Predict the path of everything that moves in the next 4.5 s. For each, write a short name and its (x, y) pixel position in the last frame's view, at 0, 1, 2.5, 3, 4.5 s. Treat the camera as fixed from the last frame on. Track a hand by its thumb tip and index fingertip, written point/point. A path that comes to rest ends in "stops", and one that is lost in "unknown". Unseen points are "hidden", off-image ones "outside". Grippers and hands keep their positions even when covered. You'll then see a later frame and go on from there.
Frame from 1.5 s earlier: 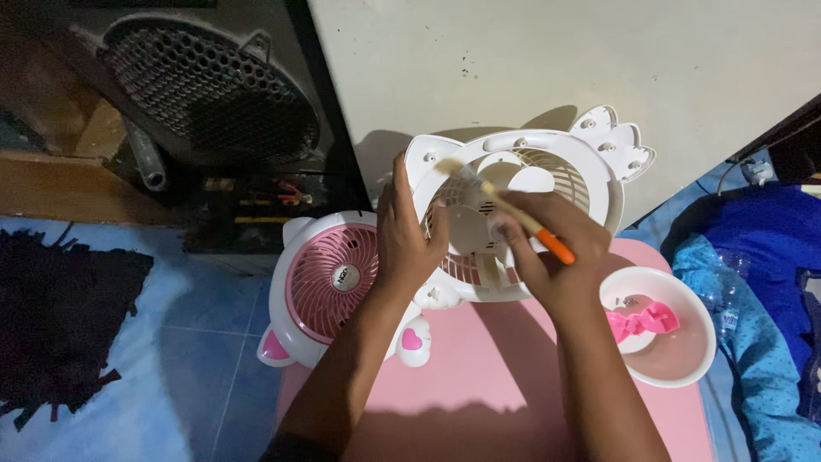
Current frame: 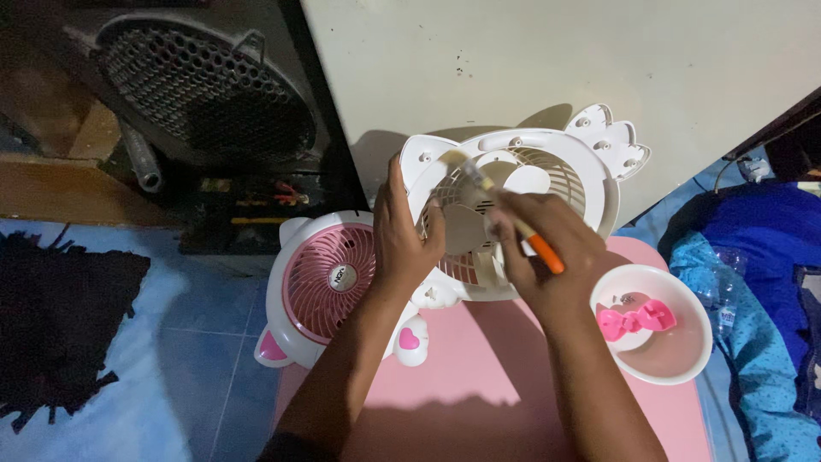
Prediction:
paintbrush with orange-tipped handle: (508, 212) (531, 201) (494, 221) (503, 219) (488, 231)
right hand: (498, 212)/(504, 194) (521, 204)/(527, 185) (490, 229)/(491, 207) (495, 229)/(498, 203) (480, 242)/(484, 219)

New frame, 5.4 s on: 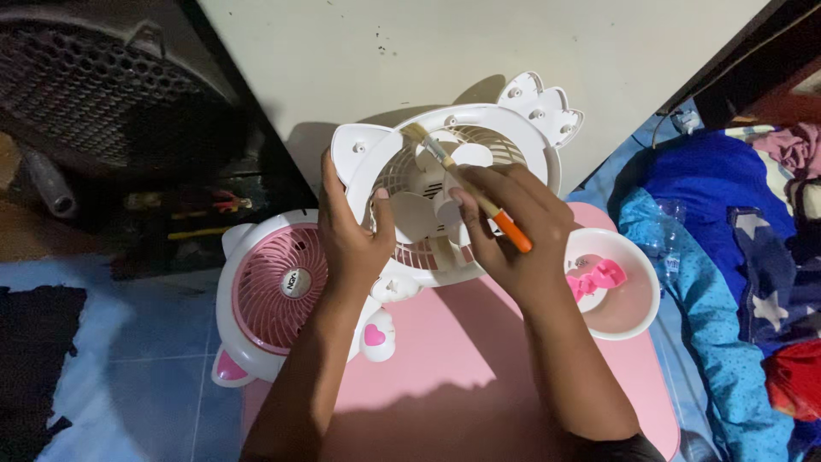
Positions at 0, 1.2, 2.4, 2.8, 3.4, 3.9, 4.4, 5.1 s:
paintbrush with orange-tipped handle: (468, 189) (455, 201) (440, 211) (469, 194) (437, 218) (443, 212) (439, 213) (464, 192)
right hand: (459, 190)/(466, 166) (448, 212)/(452, 185) (434, 221)/(432, 196) (462, 197)/(466, 175) (432, 228)/(430, 200) (437, 222)/(436, 196) (432, 225)/(430, 199) (460, 199)/(459, 171)

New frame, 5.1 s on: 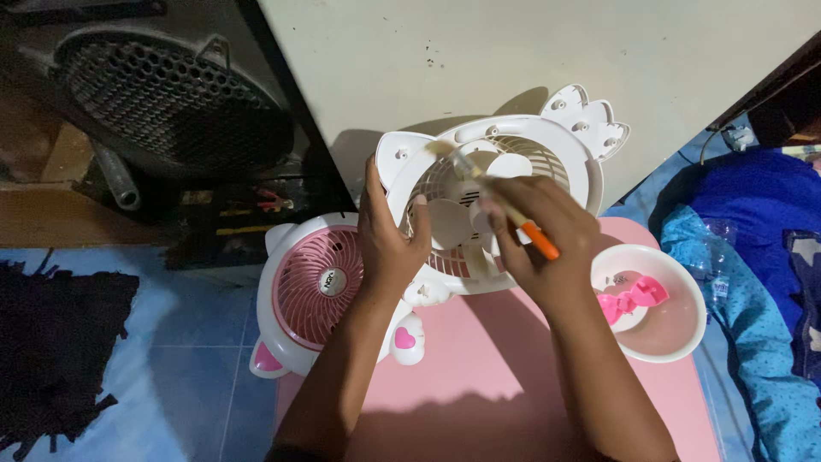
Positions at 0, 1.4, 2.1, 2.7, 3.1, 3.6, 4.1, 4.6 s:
paintbrush with orange-tipped handle: (495, 199) (546, 192) (517, 198) (638, 184) (630, 178) (615, 183) stops
left hand: (419, 199)/(372, 157) (419, 199)/(372, 157) (419, 199)/(373, 154) (429, 207)/(382, 162) (496, 254)/(510, 232) (500, 254)/(508, 238) stops
right hand: (490, 205)/(491, 178) (554, 179)/(546, 178) (515, 189)/(514, 183) (650, 158)/(630, 170) (634, 160)/(621, 169) (597, 179)/(604, 165) (594, 189)/(603, 168) (603, 186)/(608, 169)

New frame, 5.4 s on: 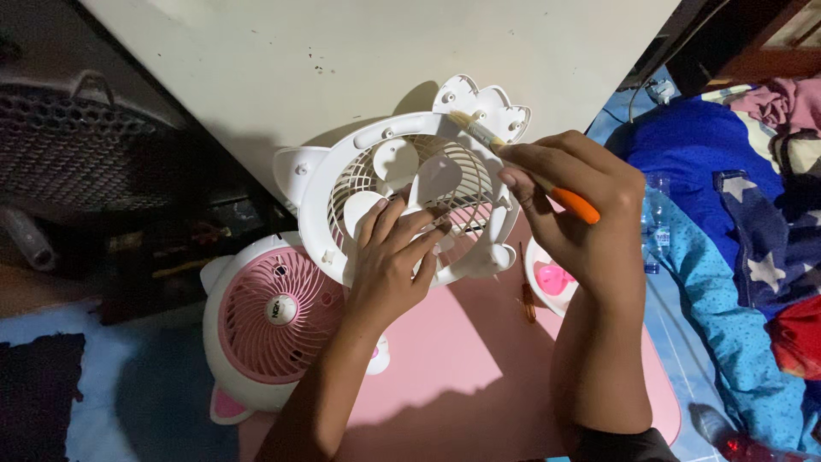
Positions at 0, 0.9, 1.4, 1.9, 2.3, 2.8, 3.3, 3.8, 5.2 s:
paintbrush with orange-tipped handle: (522, 167) (505, 172) (500, 171) (509, 196) (495, 192) (491, 188) stops
right hand: (506, 170)/(512, 153) (488, 176)/(489, 153) (482, 176)/(485, 154) (494, 192)/(493, 189) (481, 196)/(477, 189) (474, 197)/(480, 190) (486, 190)/(478, 177) (483, 191)/(482, 182) (486, 194)/(479, 176)

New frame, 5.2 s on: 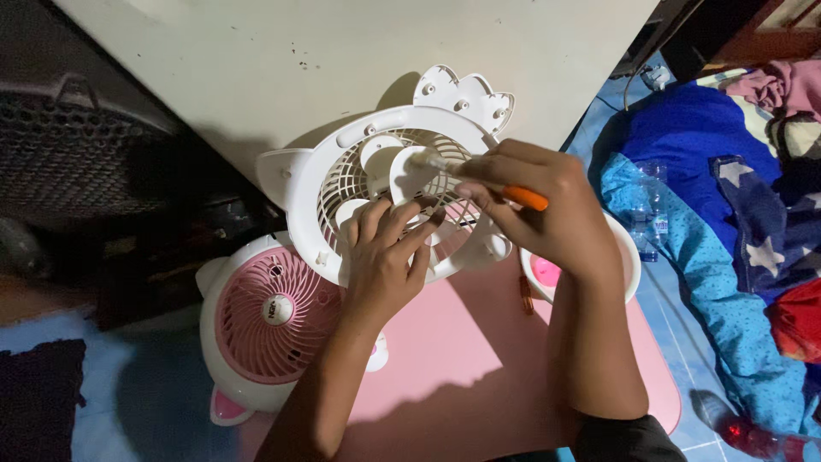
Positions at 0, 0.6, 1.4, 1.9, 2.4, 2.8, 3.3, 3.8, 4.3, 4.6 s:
paintbrush with orange-tipped handle: (478, 180) (476, 191) (475, 191) (469, 199) (467, 199) (466, 197) (463, 195) (462, 197) (464, 196) (470, 192)
right hand: (472, 191)/(464, 172) (475, 205)/(463, 184) (474, 203)/(460, 188) (458, 211)/(456, 195) (455, 213)/(454, 196) (453, 215)/(452, 198) (448, 208)/(446, 188) (443, 207)/(444, 191) (456, 205)/(444, 185) (457, 199)/(454, 188)

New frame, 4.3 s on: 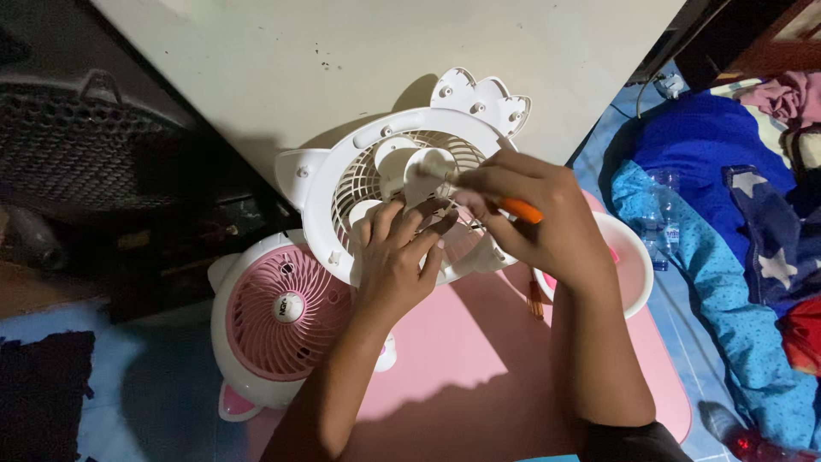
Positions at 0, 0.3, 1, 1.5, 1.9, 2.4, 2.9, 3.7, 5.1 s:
paintbrush with orange-tipped handle: (480, 194) (486, 191) (497, 186) (484, 191) (487, 191) (481, 201) (477, 198) (490, 189) (475, 204)
right hand: (472, 203)/(460, 182) (472, 197)/(469, 186) (483, 196)/(481, 178) (465, 196)/(469, 187) (467, 199)/(471, 188) (462, 213)/(466, 199) (458, 211)/(460, 196) (476, 199)/(479, 187) (455, 213)/(456, 202)

